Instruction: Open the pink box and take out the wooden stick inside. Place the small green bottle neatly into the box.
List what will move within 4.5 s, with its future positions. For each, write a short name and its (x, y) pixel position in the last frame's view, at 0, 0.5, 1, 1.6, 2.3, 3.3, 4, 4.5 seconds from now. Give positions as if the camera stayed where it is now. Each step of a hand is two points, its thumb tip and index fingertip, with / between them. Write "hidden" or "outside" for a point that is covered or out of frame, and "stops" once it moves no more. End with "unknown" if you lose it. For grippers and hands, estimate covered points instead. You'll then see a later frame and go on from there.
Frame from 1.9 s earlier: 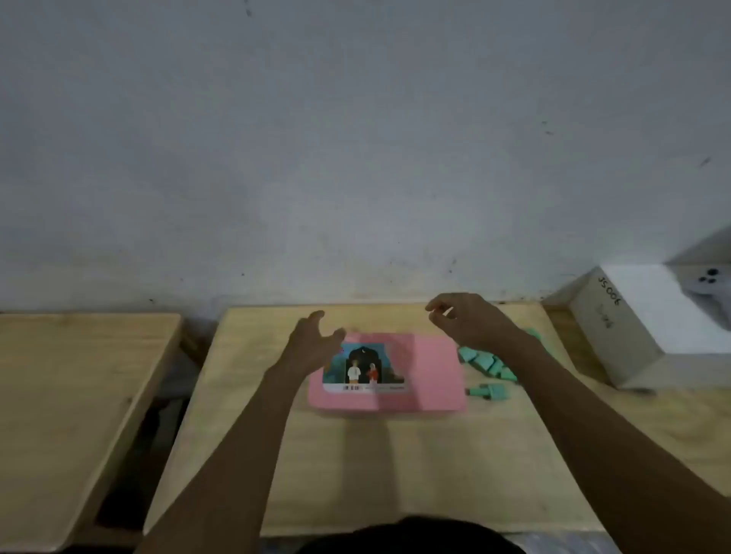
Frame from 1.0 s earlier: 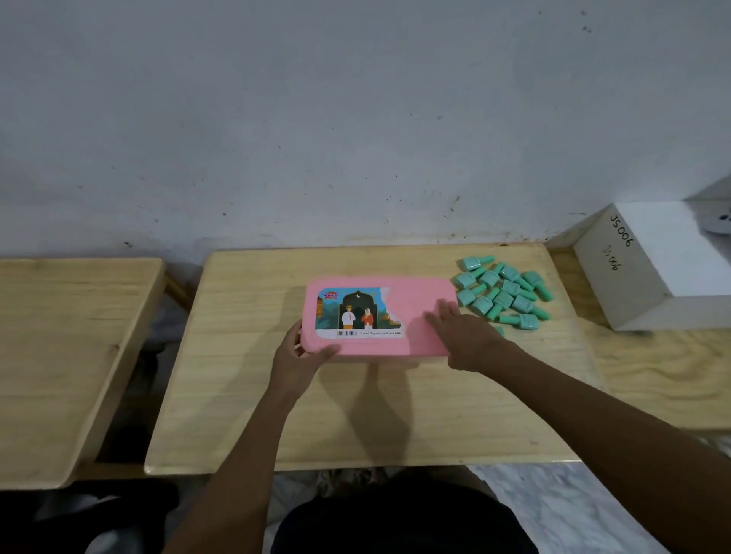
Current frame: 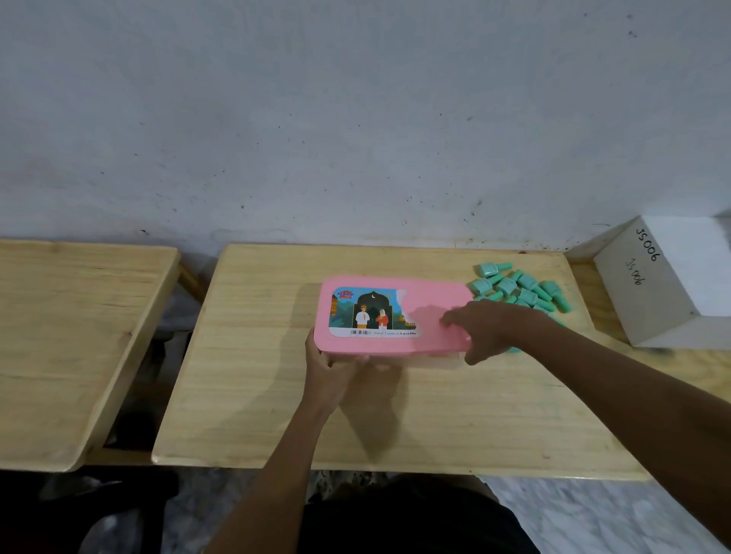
pink lid with picture label: (395, 315) (396, 299) (380, 254) (257, 287) (266, 342) (265, 336) stops
clear plastic box of wooden sticks: (395, 356) (395, 356) (395, 356) (388, 328) (391, 323) (395, 314) (392, 321) (389, 318)
left hand: (368, 359)/(329, 326) (373, 354)/(320, 325) (341, 314)/(304, 311) (235, 303)/(223, 279) (221, 342)/(230, 349) (322, 314)/(313, 318) (321, 318)/(325, 328) (492, 300)/(491, 296)
right hand: (464, 355)/(439, 315) (471, 317)/(445, 299) (411, 267)/(396, 249) (345, 353)/(353, 307) (371, 356)/(359, 349) (406, 322)/(415, 300) (472, 327)/(475, 309) (540, 357)/(533, 346)

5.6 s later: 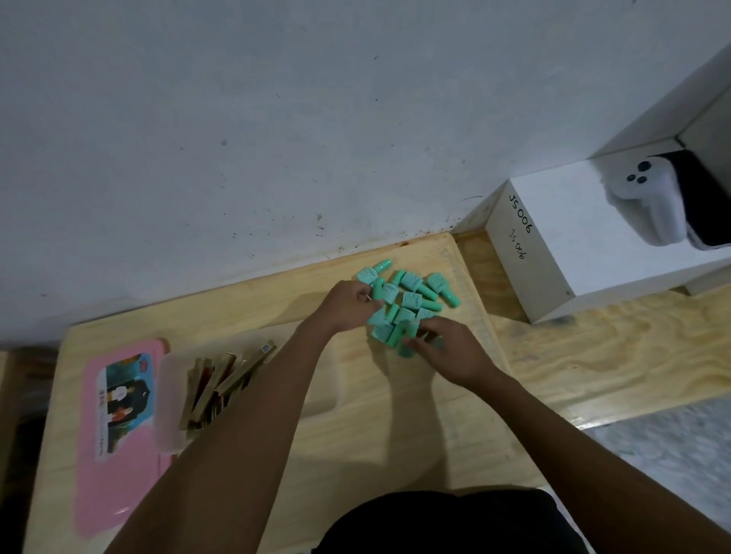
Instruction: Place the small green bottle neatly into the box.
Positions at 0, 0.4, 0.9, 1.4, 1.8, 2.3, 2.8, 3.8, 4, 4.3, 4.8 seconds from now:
small green bottle: (409, 346) (381, 335) (337, 338) (314, 335) (319, 338) stops
small green bottle: (376, 292) (344, 308) (288, 355) (265, 352) (281, 346) (298, 341) stops
left hand: (381, 303)/(375, 300) (340, 296)/(344, 304) (286, 342)/(283, 347) (268, 339)/(262, 350) (289, 347)/(281, 349) (299, 348)/(304, 337) (300, 343)/(301, 337) (298, 336)/(293, 329) (298, 335)/(289, 329) (354, 342)/(349, 341) (394, 324)/(385, 312)
right hand: (405, 337)/(404, 333) (392, 323)/(389, 321) (336, 330)/(341, 329) (308, 340)/(315, 326) (318, 340)/(322, 330) (326, 347)/(327, 336) (321, 339)/(322, 327) (318, 324)/(323, 318) (324, 327)/(330, 317) (416, 343)/(419, 329) (428, 341)/(426, 331)

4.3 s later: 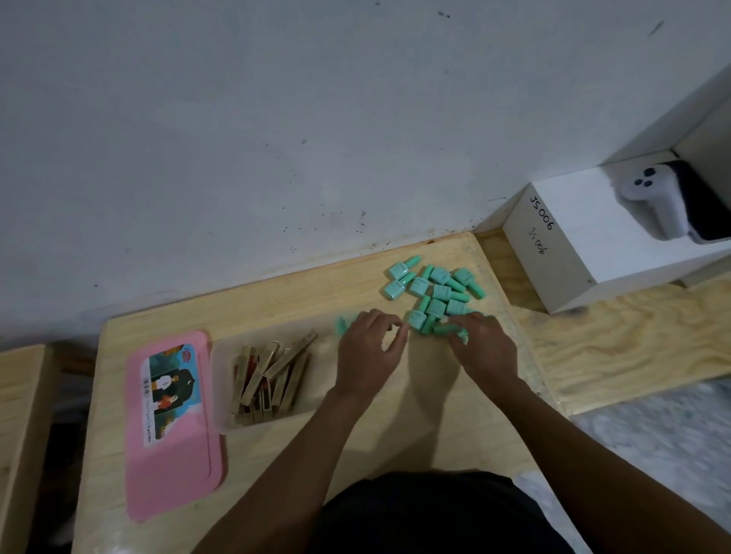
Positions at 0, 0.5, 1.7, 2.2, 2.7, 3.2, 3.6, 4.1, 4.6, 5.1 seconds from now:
small green bottle: (418, 316) (425, 307) (340, 330) (328, 345) (339, 335) stops
small green bottle: (453, 331) (451, 334) (386, 322) (361, 332) stops
small green bottle: (459, 308) (459, 308) (459, 308) (459, 308) (459, 308) (459, 308) (459, 308) (459, 308) (461, 309) (477, 314)
left hand: (404, 324)/(398, 324) (428, 313)/(417, 303) (341, 325)/(334, 323) (338, 351)/(334, 346) (342, 343)/(340, 334) (345, 345)/(344, 329) (346, 345)/(343, 330) (397, 327)/(389, 330) (434, 321)/(418, 317) (433, 326)/(425, 321)
right hand: (452, 329)/(452, 317) (460, 327)/(456, 320) (386, 317)/(398, 320) (359, 341)/(374, 333) (361, 336)/(375, 326) (362, 334)/(374, 323) (363, 332)/(375, 321) (474, 331)/(485, 318) (475, 318)/(474, 310) (487, 314)/(486, 311)

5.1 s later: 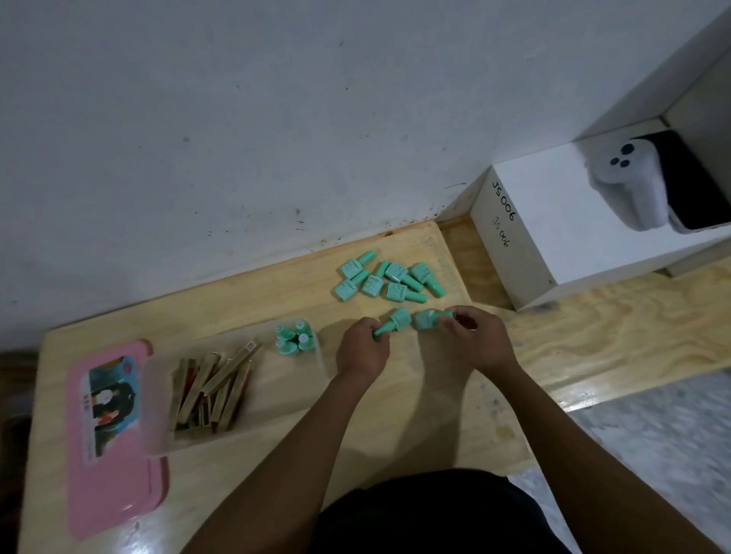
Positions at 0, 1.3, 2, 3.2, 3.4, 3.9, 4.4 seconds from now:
small green bottle: (395, 322) (272, 365) (290, 354) hidden hidden hidden hidden
small green bottle: (431, 318) (300, 356) (309, 350) hidden hidden hidden hidden
small green bottle: (401, 292) (401, 292) (401, 292) (401, 292) (401, 292) (402, 294) (396, 309)
left hand: (386, 331)/(379, 323) (265, 368)/(267, 351) (287, 362)/(289, 344) (330, 315)/(327, 303) (354, 296)/(344, 279) (361, 288)/(354, 277) (364, 284)/(355, 275)
right hand: (442, 317)/(443, 314) (304, 364)/(301, 352) (315, 359)/(313, 349) (417, 315)/(421, 300) (419, 309)/(423, 290) (411, 303)/(418, 301) (414, 308)/(411, 300)

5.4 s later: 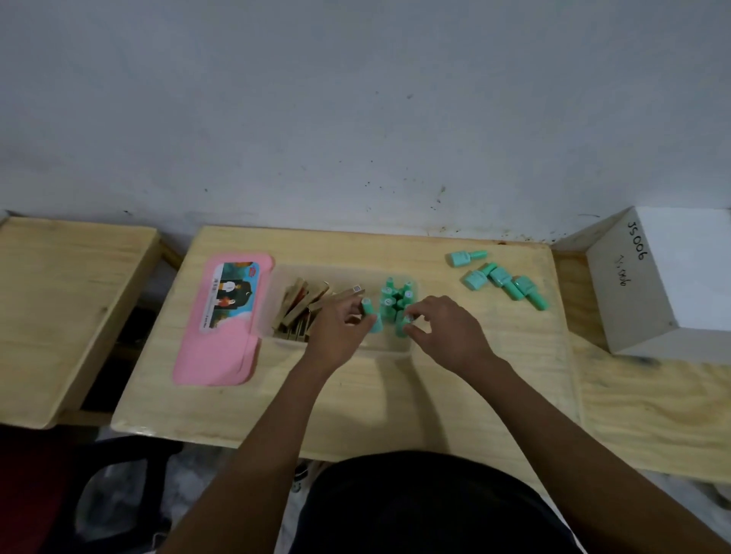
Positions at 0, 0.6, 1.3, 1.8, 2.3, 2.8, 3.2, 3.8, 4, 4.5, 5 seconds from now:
small green bottle: (372, 316) (378, 319) (386, 319) (388, 318) hidden hidden hidden hidden hidden hidden (388, 318)
small green bottle: (465, 258) (465, 258) (465, 258) (465, 258) (465, 258) (466, 255) (465, 260) (451, 259) (445, 255) (405, 274) (372, 317)
small green bottle: (477, 278) (477, 278) (477, 278) (477, 278) (477, 278) (480, 276) (477, 273) (469, 282) (473, 292) (444, 309) (405, 326)
left hand: (375, 315)/(374, 305) (384, 326)/(386, 317) (387, 325)/(391, 313) (392, 325)/(386, 313) (452, 274)/(447, 276) (471, 255)/(464, 247) (467, 264)/(462, 260) (457, 259)/(451, 248) (448, 247)/(444, 243) (411, 264)/(405, 263) (377, 322)/(373, 316)
right hand: (404, 323)/(404, 314) (402, 319)/(401, 308) (407, 321)/(405, 310) (413, 322)/(413, 310) (501, 325)/(500, 319) (490, 261)/(494, 276) (476, 271)/(488, 281) (468, 279)/(484, 285) (473, 283)/(479, 293) (447, 297)/(456, 312) (399, 325)/(410, 326)

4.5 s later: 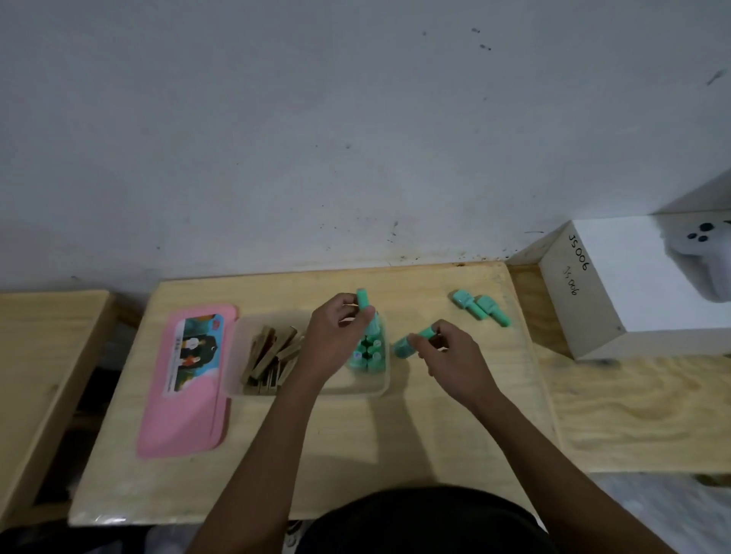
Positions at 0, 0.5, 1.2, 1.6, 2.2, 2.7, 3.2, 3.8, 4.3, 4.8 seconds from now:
small green bottle: (368, 314) (341, 360) (345, 369) (348, 370) (355, 369) stops
small green bottle: (410, 344) (375, 364) (375, 371) stops
small green bottle: (466, 302) (466, 302) (466, 302) (466, 302) (466, 302) (466, 302) (466, 302) (476, 308) (467, 300) (394, 313)
small green bottle: (490, 307) (490, 307) (490, 307) (490, 307) (490, 307) (490, 307) (490, 307) (495, 306) (518, 307) (447, 320)
left hand: (371, 304)/(366, 303) (346, 365)/(342, 358) (351, 378)/(348, 378) (349, 377)/(352, 377) (359, 377)/(358, 378) (358, 377)/(356, 362) (420, 316)/(418, 313) (469, 312)/(476, 295) (477, 303)/(472, 306) (398, 296)/(400, 301)
right hand: (411, 332)/(422, 345) (369, 365)/(381, 363) (370, 367)/(388, 368) (372, 365)/(387, 366) (372, 365)/(386, 360) (446, 328)/(451, 330) (503, 318)/(513, 311) (510, 316)/(513, 312) (540, 303)/(536, 303) (473, 311)/(466, 303)

